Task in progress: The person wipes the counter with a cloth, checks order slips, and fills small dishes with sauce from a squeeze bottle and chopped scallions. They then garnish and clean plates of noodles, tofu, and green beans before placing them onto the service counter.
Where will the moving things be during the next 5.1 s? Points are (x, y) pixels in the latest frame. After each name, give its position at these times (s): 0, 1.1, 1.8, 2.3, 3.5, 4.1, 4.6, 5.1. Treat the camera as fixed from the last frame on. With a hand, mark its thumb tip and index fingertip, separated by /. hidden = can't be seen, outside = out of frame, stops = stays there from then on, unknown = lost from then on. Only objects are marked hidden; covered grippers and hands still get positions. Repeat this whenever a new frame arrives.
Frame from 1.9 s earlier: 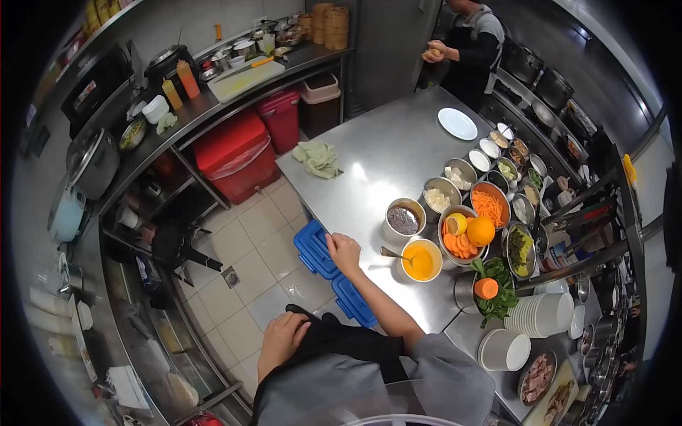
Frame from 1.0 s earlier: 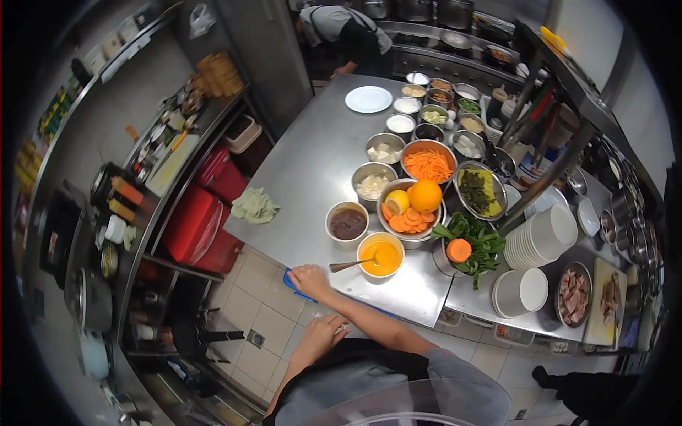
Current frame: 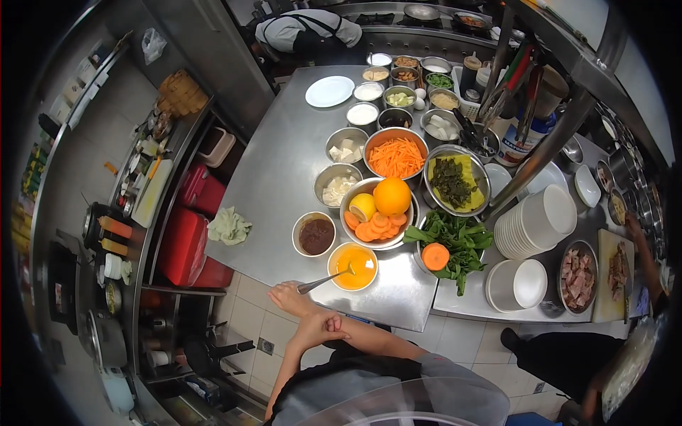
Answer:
left hand: (347, 337)/(333, 329) (343, 338)/(332, 332) (274, 407)/(275, 407) outside outside outside outside unknown
right hand: (271, 295)/(277, 296) (269, 294)/(277, 295) (266, 297)/(279, 298) (269, 354)/(247, 345) outside outside outside outside

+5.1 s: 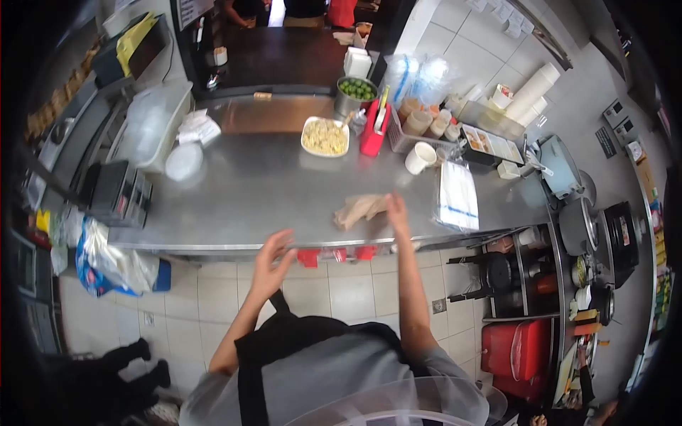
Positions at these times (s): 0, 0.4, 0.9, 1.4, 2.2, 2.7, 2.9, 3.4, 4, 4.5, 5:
brown wiping cloth: (360, 210) (302, 194) (230, 175) (303, 105) (200, 259) (208, 180) (221, 290) (232, 208) (389, 181) (390, 187) (390, 187)
left hand: (292, 252)/(289, 232) (202, 223)/(204, 220) (180, 182)/(176, 179) (174, 213)/(171, 212) (173, 213)/(176, 211) (158, 248)/(162, 245) (170, 224)/(173, 222) (189, 201)/(192, 201) (306, 180)/(310, 182) (399, 172)/(400, 171) (382, 163)/(382, 163)
right hand: (386, 198)/(392, 192) (271, 153)/(279, 136) (230, 196)/(210, 185) (302, 96)/(301, 97) (198, 254)/(187, 259) (214, 186)/(212, 189) (215, 287)/(216, 294) (216, 225)/(207, 216) (383, 197)/(375, 182) (422, 135)/(419, 115) outside

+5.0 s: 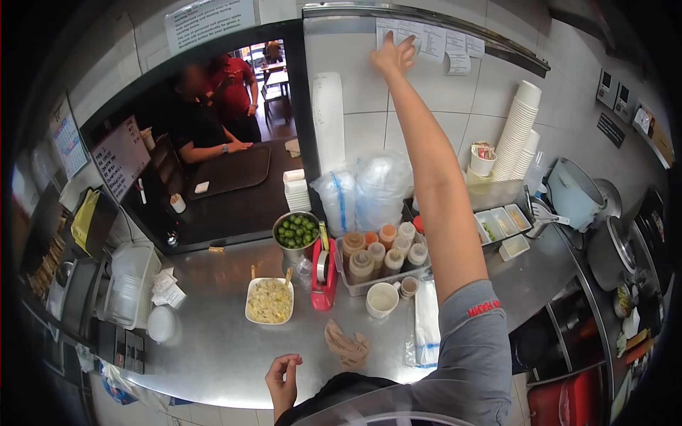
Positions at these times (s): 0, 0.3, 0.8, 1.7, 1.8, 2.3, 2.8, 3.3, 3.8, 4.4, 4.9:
white paper order slip: (399, 33) (394, 32) (397, 33) (359, 30) (355, 30) (334, 30) stops
small white sauce dish: hidden hidden hidden hidden hidden (291, 175) (291, 177) (292, 279) (273, 255) (282, 259) (284, 261)
squeeze bottle of brown sauce: (360, 266) (360, 266) (360, 266) (360, 266) (360, 266) (360, 266) (360, 266) (361, 262) (316, 236) (335, 235) (328, 244)
left hand: (293, 361)/(296, 359) (283, 358)/(286, 356) (285, 353)/(288, 351) (279, 348)/(283, 346) (274, 335)/(278, 333) (290, 197)/(291, 191) (288, 188)/(286, 190) (288, 285)/(284, 276) (279, 267)/(252, 232) (293, 271)/(268, 236) (291, 272)/(266, 240)
right hand: (372, 55)/(392, 34) (380, 48)/(399, 35) (375, 44)/(395, 29) (319, 40)/(331, 22) (317, 38)/(328, 18) (318, 103)/(316, 94) (384, 255)/(387, 249) (349, 273)/(373, 255) (322, 256)/(319, 222) (319, 242)/(313, 231) (326, 260)/(323, 236)

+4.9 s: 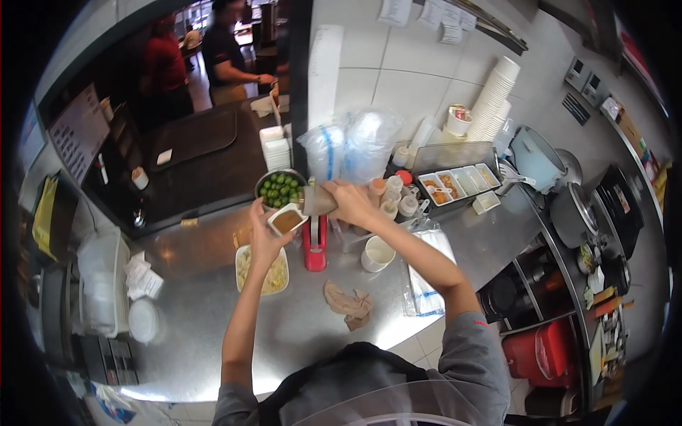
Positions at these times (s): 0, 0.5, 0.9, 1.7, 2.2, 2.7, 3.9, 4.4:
small white sauce dish: (287, 220) (242, 180) (243, 170) hidden hidden hidden (258, 164) (258, 164)
squeeze bottle of brown sauce: (328, 199) (354, 217) stops
small white sauce dish: (272, 134) (272, 134) (272, 134) (273, 136) (258, 150) (396, 182) (439, 197) (408, 220)
pinch of chopped scallions: hidden hidden hidden hidden hidden (461, 185) (447, 193) (415, 218)
left hand: (293, 231)/(262, 200) (248, 189)/(224, 174) (248, 176)/(229, 165) (275, 152)/(275, 154) (259, 150)/(258, 152) (403, 176)/(400, 174) (447, 204)/(441, 181) (417, 233)/(402, 211)
right hand: (332, 215)/(326, 190) (343, 230)/(363, 205) (348, 232)/(366, 208) (431, 247)/(453, 227) (475, 189)/(473, 187) (463, 187)/(461, 188) (449, 194)/(448, 190) (406, 188)/(397, 173)

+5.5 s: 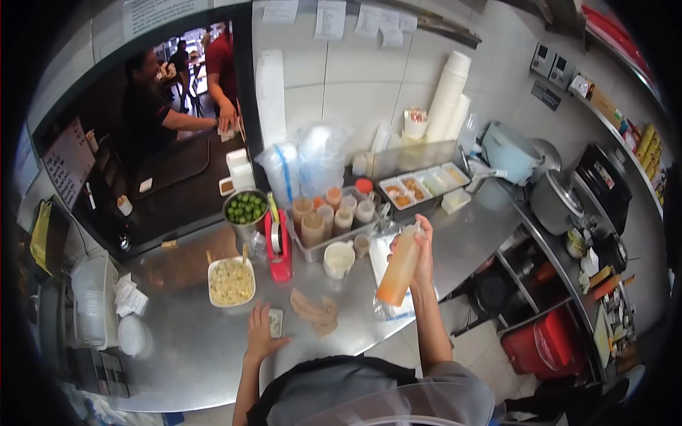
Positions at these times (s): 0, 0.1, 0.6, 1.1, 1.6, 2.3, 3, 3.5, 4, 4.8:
small white sauce dish: (274, 323) (276, 323) (273, 325) (270, 326) (287, 308) (283, 305) (279, 306) (271, 312) (253, 325) (235, 328)
pinch of chopped scallions: (274, 323) (276, 324) (273, 326) (270, 327) (287, 308) (283, 305) (279, 307) (271, 312) (253, 325) (235, 328)
squeeze bottle of orange sauce: (400, 266) (404, 263) (377, 299) (364, 303) (332, 295) (318, 280) (315, 283) (304, 298) (357, 285) (350, 287)
left hand: (290, 335)/(266, 298) (288, 346)/(270, 306) (277, 346)/(270, 310) (278, 341)/(255, 310) (295, 324)/(268, 287) (292, 321)/(263, 286) (289, 321)/(260, 288) (284, 325)/(252, 293) (268, 335)/(232, 308) (249, 337)/(212, 313)
right hand: (420, 231)/(417, 219) (428, 239)/(429, 233) (382, 283)/(399, 270) (351, 309)/(380, 284) (331, 299)/(318, 286) (312, 288)/(301, 279) (309, 289)/(298, 281) (311, 307)/(302, 288) (348, 295)/(356, 271) (319, 300)/(329, 278)

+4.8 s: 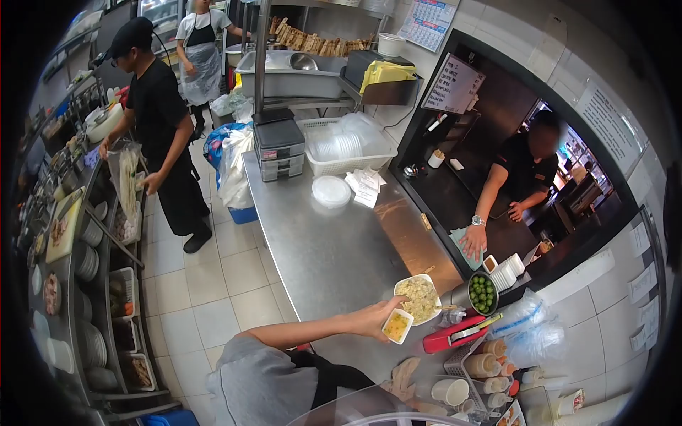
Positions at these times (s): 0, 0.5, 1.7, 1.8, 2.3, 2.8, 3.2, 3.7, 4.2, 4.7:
small white sauce dish: (397, 326) (390, 323) (431, 272) (432, 268) (438, 255) (467, 252) (473, 263) (483, 268) (490, 266) (490, 268)
pinch of chopped scallions: (397, 326) (389, 323) (430, 272) (431, 268) (437, 255) (466, 252) (473, 264) (482, 269) (489, 266) hidden
left hand: (389, 340)/(407, 302) (383, 338)/(399, 298) (424, 285)/(439, 247) (424, 283)/(440, 245) (431, 268)/(446, 232) (459, 261)/(474, 235) (465, 270)/(482, 250) (476, 275)/(492, 255) (483, 271)/(500, 251) (513, 264)/(514, 262)
right hand: (412, 383)/(432, 386) (411, 388)/(430, 390) (408, 397)/(430, 409) (407, 394)/(428, 405) (404, 400)/(422, 408) (401, 400)/(419, 410) (403, 397)/(423, 410) (407, 395)/(437, 412) stops

